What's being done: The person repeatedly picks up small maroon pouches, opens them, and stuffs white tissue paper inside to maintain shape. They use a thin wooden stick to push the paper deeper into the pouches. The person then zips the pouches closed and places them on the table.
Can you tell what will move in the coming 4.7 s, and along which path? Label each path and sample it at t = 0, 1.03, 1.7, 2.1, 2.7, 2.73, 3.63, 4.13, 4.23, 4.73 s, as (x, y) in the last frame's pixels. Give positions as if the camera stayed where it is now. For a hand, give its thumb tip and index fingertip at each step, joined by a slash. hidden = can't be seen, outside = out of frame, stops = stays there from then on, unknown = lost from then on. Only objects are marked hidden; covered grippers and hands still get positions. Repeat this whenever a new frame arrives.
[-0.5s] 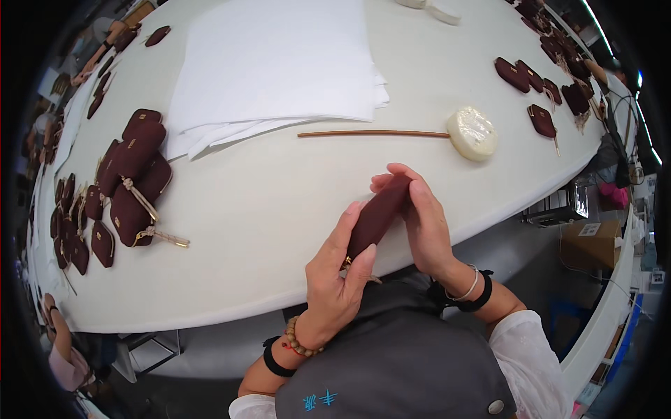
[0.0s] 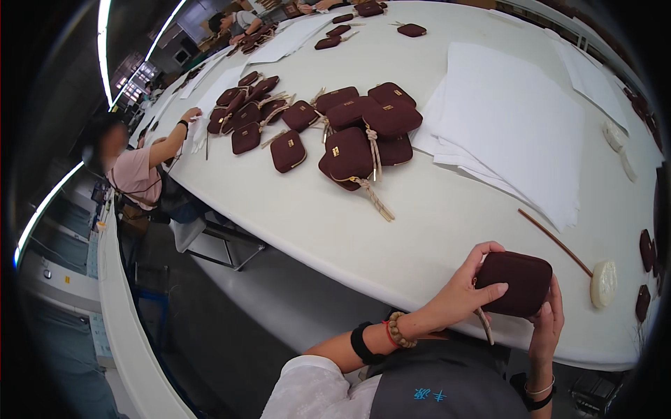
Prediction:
maroon zip pouch: (513, 284) (408, 175) stops
maroon zip pouch: hidden hidden hidden hidden (228, 92) (221, 99) (230, 109) (220, 118) (215, 124) (215, 124)
maroon zip pouch: (245, 138) (245, 138) (245, 138) (245, 138) (245, 138) (245, 138) (245, 138) (245, 138) (245, 138) (216, 171)
left hand: (505, 284)/(499, 243) (300, 139)/(298, 132) (275, 123)/(271, 117) (242, 112)/(240, 111) (232, 121)/(226, 121) (232, 130)/(225, 129) (247, 151)/(251, 134) (245, 164)/(231, 145) (248, 174)/(231, 155) (232, 175)/(219, 161)
right hand: (546, 301)/(548, 272) (524, 288)/(520, 289) (523, 296)/(519, 298) (507, 291)/(511, 291) (521, 294)/(517, 294) (522, 293)/(518, 293) (527, 284)/(524, 287) (528, 281)/(527, 283) stops

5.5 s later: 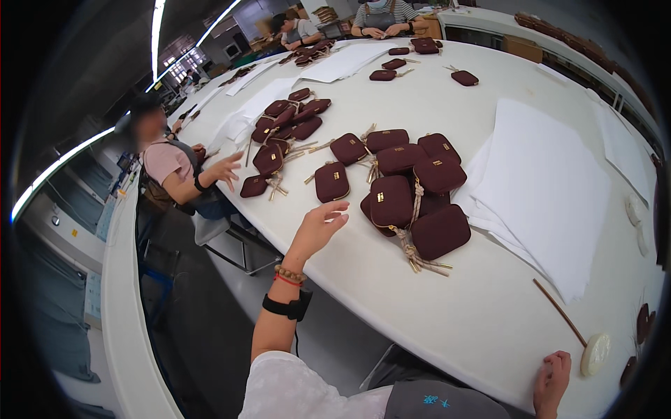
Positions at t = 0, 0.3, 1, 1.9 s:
left hand: (346, 216)/(347, 205) (328, 210)/(326, 199) (287, 184)/(277, 170) (427, 275)/(431, 241)
right hand: (547, 370)/(548, 363) (545, 363)/(548, 357) (548, 353)/(550, 349) (564, 379)/(564, 373)

